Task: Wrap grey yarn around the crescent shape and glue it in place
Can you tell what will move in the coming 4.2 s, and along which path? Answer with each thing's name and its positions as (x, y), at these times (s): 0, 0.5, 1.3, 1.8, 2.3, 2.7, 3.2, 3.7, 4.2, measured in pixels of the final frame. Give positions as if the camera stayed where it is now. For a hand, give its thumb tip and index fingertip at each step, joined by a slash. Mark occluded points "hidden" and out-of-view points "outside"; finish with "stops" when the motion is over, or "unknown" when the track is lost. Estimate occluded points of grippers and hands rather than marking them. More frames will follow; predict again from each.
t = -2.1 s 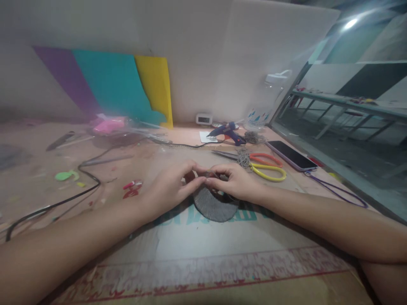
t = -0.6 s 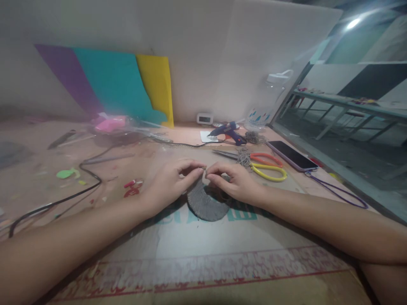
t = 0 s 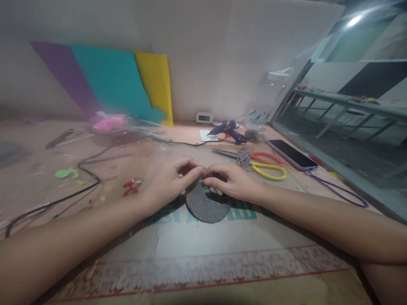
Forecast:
grey felt crescent: (201, 203) (203, 207) (201, 202) (201, 207) (201, 203) (197, 199) (189, 195) (203, 174) (200, 185)
grey yarn: (209, 186) (216, 190) (214, 186) (213, 189) (215, 187) (213, 189) (213, 189) (222, 181) (217, 178)
left hand: (203, 169)/(202, 175) (204, 174)/(204, 164) (204, 174)/(203, 182) (205, 177)/(203, 186) (204, 175)/(203, 182) (203, 169)/(201, 177) (200, 164)/(194, 174) (195, 190)/(204, 194) (203, 184)/(204, 184)
right hand: (203, 181)/(204, 184) (209, 171)/(205, 170) (213, 166)/(211, 165) (211, 169)/(209, 169) (212, 167)/(208, 161) (219, 153)/(221, 160) (240, 137)/(238, 135) (241, 144)/(237, 132) (232, 142)/(231, 129)

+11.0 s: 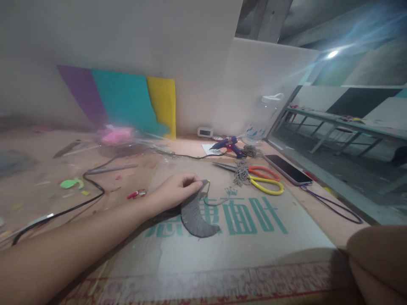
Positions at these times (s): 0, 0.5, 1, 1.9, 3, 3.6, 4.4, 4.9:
grey felt crescent: (191, 217) (191, 217) (187, 207) (186, 208) (186, 209) (187, 210) (182, 233) (184, 235)
grey yarn: (212, 204) (212, 204) (212, 204) (210, 189) (210, 189) (208, 189) (214, 192) (215, 190)
left hand: (202, 183)/(198, 192) (204, 183)/(198, 193) (200, 175)/(198, 183) (204, 181)/(198, 180) (203, 180)/(204, 175) (202, 180)/(204, 174) (209, 201)/(212, 198) (212, 203)/(212, 192)

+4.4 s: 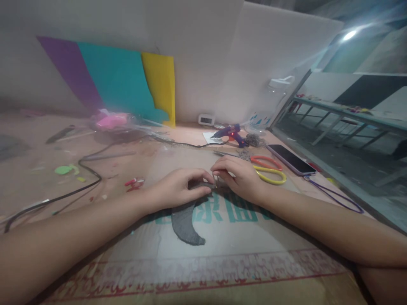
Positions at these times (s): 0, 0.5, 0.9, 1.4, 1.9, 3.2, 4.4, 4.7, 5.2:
grey felt crescent: (182, 220) (184, 222) (187, 213) (187, 204) (188, 206) (189, 207) (193, 202) (205, 186) (207, 182)
grey yarn: (216, 180) (216, 179) (217, 173) (214, 174) (215, 173) (221, 174) (216, 175) (215, 181) (214, 178)
left hand: (210, 190)/(212, 187) (212, 191)/(213, 181) (209, 182)/(213, 169) (204, 171)/(206, 164) (205, 173)/(207, 166) (207, 176)/(205, 178) (206, 172)/(201, 172) (204, 182)/(207, 182) (205, 190)/(211, 192)
right hand: (216, 171)/(212, 174) (214, 171)/(212, 174) (218, 165)/(210, 163) (217, 171)/(213, 170) (213, 173)/(210, 169) (213, 176)/(209, 171) (216, 172)/(217, 171) (208, 197)/(208, 183) (213, 177)/(202, 164)

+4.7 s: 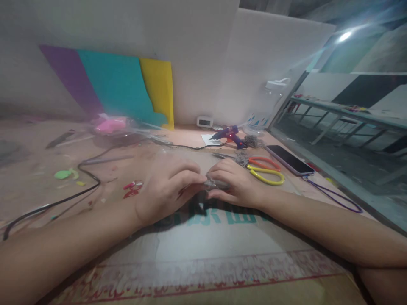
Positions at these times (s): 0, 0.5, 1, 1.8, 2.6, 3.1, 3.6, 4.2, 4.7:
grey felt crescent: (202, 188) (204, 184) (196, 187) (195, 190) (197, 190) (195, 188) (197, 183) (196, 180) (195, 175)
blue hot glue gun: (226, 134) (226, 134) (226, 134) (226, 134) (226, 134) (232, 133) (237, 140) (250, 157) (242, 167)
grey yarn: (212, 183) (212, 179) (214, 166) stops
left hand: (201, 184)/(204, 184) (202, 192)/(208, 194) (206, 193)/(203, 190) (204, 193)/(204, 192) (203, 196)/(202, 189) (199, 195)/(201, 187) (202, 188)/(208, 170) (202, 185)/(207, 179) (197, 180)/(201, 172)
right hand: (206, 199)/(206, 184) (211, 179)/(200, 166) (225, 148)/(234, 156) (242, 143)/(239, 146) (242, 140)/(244, 137) (242, 143)/(237, 131) unknown

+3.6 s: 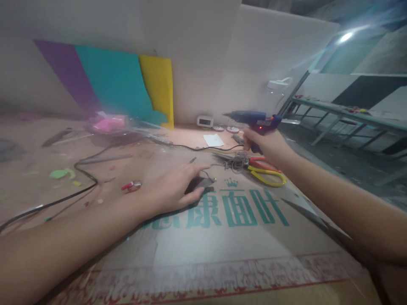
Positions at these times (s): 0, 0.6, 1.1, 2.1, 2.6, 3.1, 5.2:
grey felt crescent: (197, 183) (196, 181) (194, 175) (194, 174) (194, 174) (194, 175) (195, 179)
blue hot glue gun: (239, 140) (253, 158) (245, 168) (243, 170) (244, 170) (244, 170) (233, 128)
left hand: (202, 188)/(208, 170) (202, 185)/(207, 179) (197, 180)/(201, 172) (197, 179)/(200, 171) (198, 179)/(200, 171) (198, 180)/(200, 171) (200, 185)/(197, 180)

